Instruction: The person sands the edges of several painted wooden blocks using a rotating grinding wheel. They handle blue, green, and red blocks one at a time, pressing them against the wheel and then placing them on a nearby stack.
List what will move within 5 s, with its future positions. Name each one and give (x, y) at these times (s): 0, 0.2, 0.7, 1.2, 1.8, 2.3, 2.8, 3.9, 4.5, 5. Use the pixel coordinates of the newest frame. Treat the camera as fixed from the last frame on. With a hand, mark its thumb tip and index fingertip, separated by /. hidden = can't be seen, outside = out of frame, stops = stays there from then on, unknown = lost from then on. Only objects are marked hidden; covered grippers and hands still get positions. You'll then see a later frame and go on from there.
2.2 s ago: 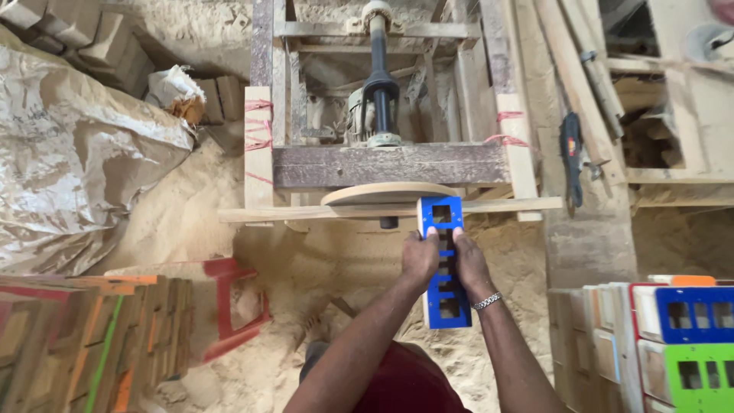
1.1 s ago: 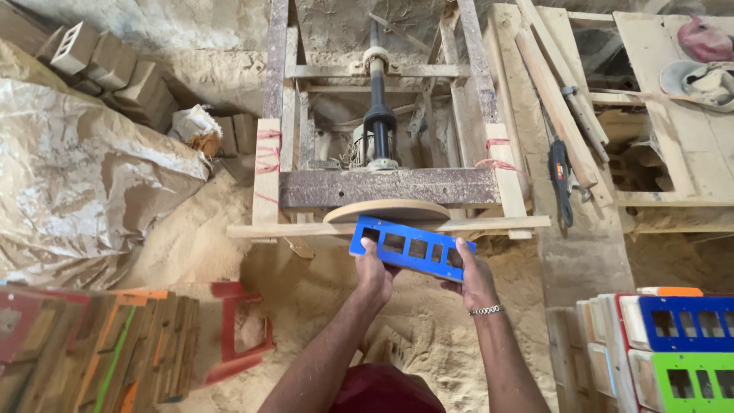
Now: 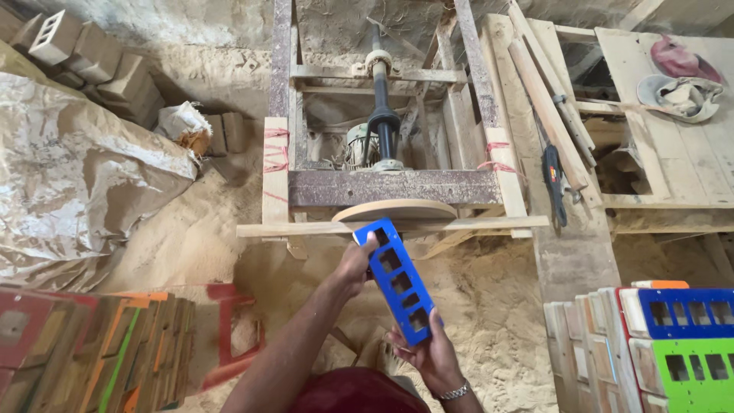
blue-faced wooden block with cutouts: (397, 281) (387, 307) (396, 308) (373, 275) (332, 253) (408, 291) (418, 248) (396, 273) (378, 297) (373, 275)
left hand: (373, 239)/(384, 244) (372, 271)/(377, 258) (368, 329)/(365, 316) (344, 305)/(360, 307) (294, 258)/(299, 264) (364, 286)/(363, 274) (377, 237)/(389, 235) (375, 239)/(387, 246) (355, 305)/(353, 301) (345, 302)/(362, 308)
right hand: (437, 312)/(409, 315) (420, 316)/(424, 298) (439, 272)/(427, 270) (396, 225)/(394, 241) (388, 234)/(383, 244) (451, 291)/(440, 291) (457, 238)/(453, 246) (431, 298)/(414, 305) (420, 259)/(402, 260) (395, 229)/(391, 239)

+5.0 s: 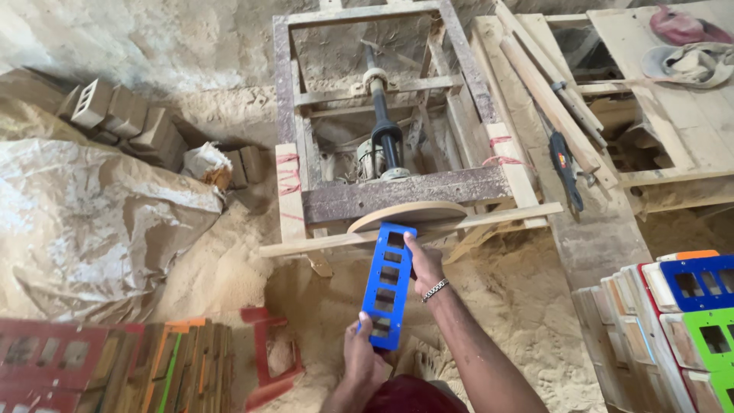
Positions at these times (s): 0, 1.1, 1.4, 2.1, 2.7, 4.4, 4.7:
blue-faced wooden block with cutouts: (388, 286) (409, 300) (433, 298) (382, 231) (430, 223) hidden hidden
left hand: (362, 315)/(380, 319) (372, 348)/(379, 333) (392, 339)/(360, 305) (344, 237)/(349, 242) (402, 228)/(399, 224) (376, 357)/(346, 337) outside
right hand: (406, 238)/(403, 249) (476, 291)/(447, 277) (508, 297)/(477, 279) (428, 222)/(416, 229) (481, 214)/(468, 217) (566, 223)/(580, 198) (416, 342)/(404, 314)

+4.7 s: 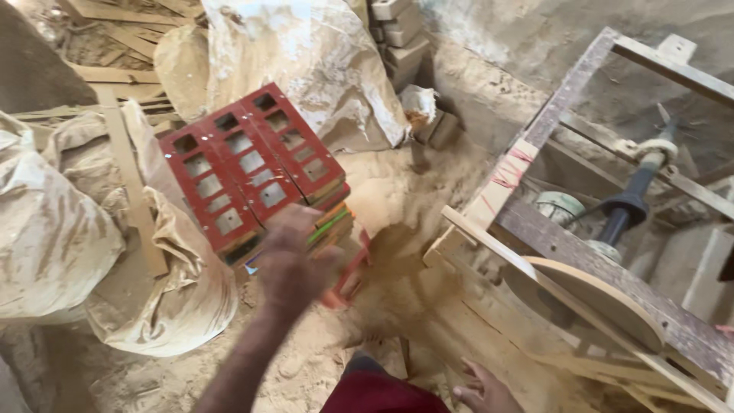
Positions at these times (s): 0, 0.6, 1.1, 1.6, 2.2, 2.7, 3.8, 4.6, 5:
red-faced wooden block with cutouts: (209, 190) (201, 171) (405, 277) (466, 325) (465, 265) (539, 332) (469, 350) (518, 376) outside
left hand: (338, 256)/(316, 219) (233, 225)/(218, 220) (439, 379)/(438, 358) (446, 307)/(440, 312) (451, 249)/(451, 254) (527, 321)/(523, 326) (489, 328)/(495, 331) (533, 342)/(528, 351) (561, 383)/(567, 372)
right hand: (462, 387)/(471, 358) (447, 347)/(452, 329) (446, 375)/(452, 334) (533, 381)/(517, 378) (535, 302)/(510, 305) (626, 385)/(594, 391) (521, 349)/(513, 344) (571, 364)/(539, 361) (597, 398)/(572, 391)

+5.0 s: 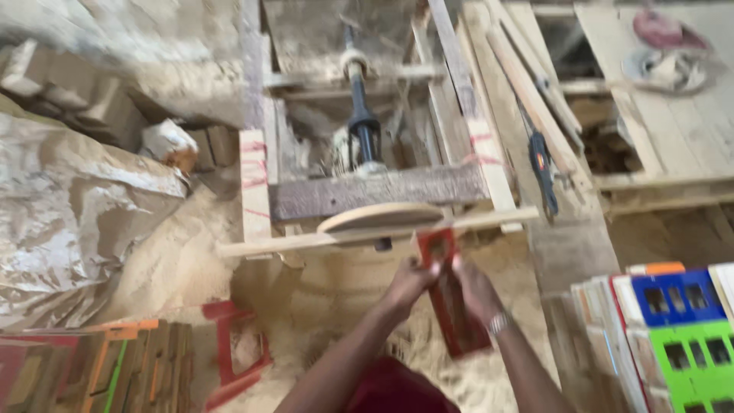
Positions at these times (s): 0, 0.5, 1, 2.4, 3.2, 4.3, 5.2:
red-faced wooden block with cutouts: (452, 293) (340, 280) (330, 250) (378, 305) (437, 282) (414, 256) (407, 269)
left hand: (434, 270)/(433, 257) (306, 288)/(299, 278) (301, 259)/(299, 255) (360, 276)/(370, 274) (422, 255)/(424, 258) (376, 253)/(382, 251) (375, 250)/(373, 246)
right hand: (455, 260)/(445, 266) (394, 272)/(388, 289) (386, 241)/(372, 252) (390, 269)/(380, 279) (448, 249)/(435, 267) (460, 247)/(448, 259) (451, 272)/(436, 287)

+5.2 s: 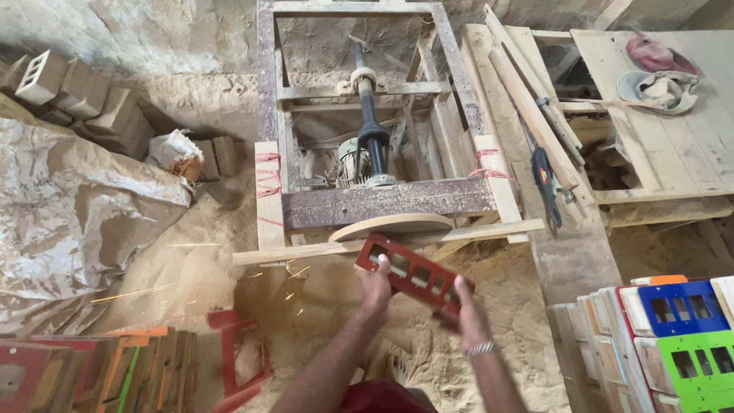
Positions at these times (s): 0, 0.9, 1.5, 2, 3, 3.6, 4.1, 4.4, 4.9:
red-faced wooden block with cutouts: (414, 276) (395, 322) (376, 301) (341, 276) (422, 272) (419, 266) (405, 307) (397, 332) (386, 298)
left hand: (384, 256)/(380, 253) (362, 345)/(357, 339) (349, 329)/(371, 328) (302, 280)/(305, 284) (383, 261)/(389, 260) (384, 259)/(387, 256) (392, 276)/(388, 259) (402, 299)/(394, 287) (360, 325)/(380, 328)
right hand: (459, 280)/(442, 295) (439, 286)/(421, 283) (396, 245)/(395, 259) (396, 261)/(389, 272) (461, 263)/(453, 276) (460, 258)/(451, 271) (439, 322)/(425, 328) (430, 293)/(417, 290) (405, 245)/(398, 262)

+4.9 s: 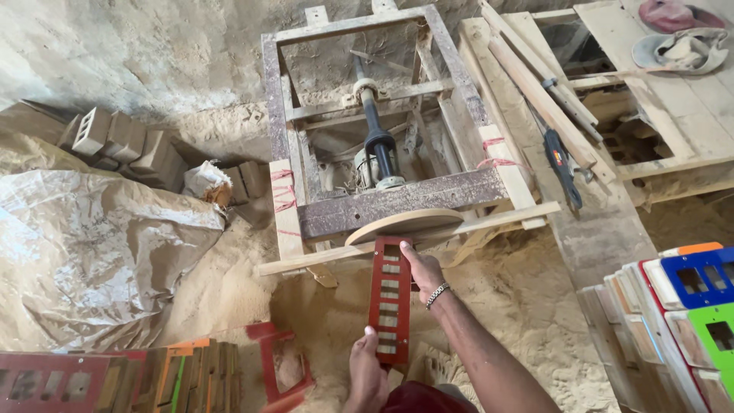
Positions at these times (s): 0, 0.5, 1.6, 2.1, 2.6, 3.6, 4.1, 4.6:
red-faced wooden block with cutouts: (390, 299) (354, 295) (392, 279) (377, 243) (437, 237) outside outside hidden
left hand: (366, 328)/(386, 329) (317, 307)/(330, 311) (359, 307)/(366, 304) (348, 248)/(353, 249) (414, 239)/(415, 237) (419, 322)/(416, 322) unknown
right hand: (403, 246)/(399, 263) (391, 257)/(382, 269) (452, 270)/(432, 267) (424, 229)/(414, 237) (490, 227)/(474, 232) (707, 297)/(724, 266) (688, 258)/(688, 244) unknown

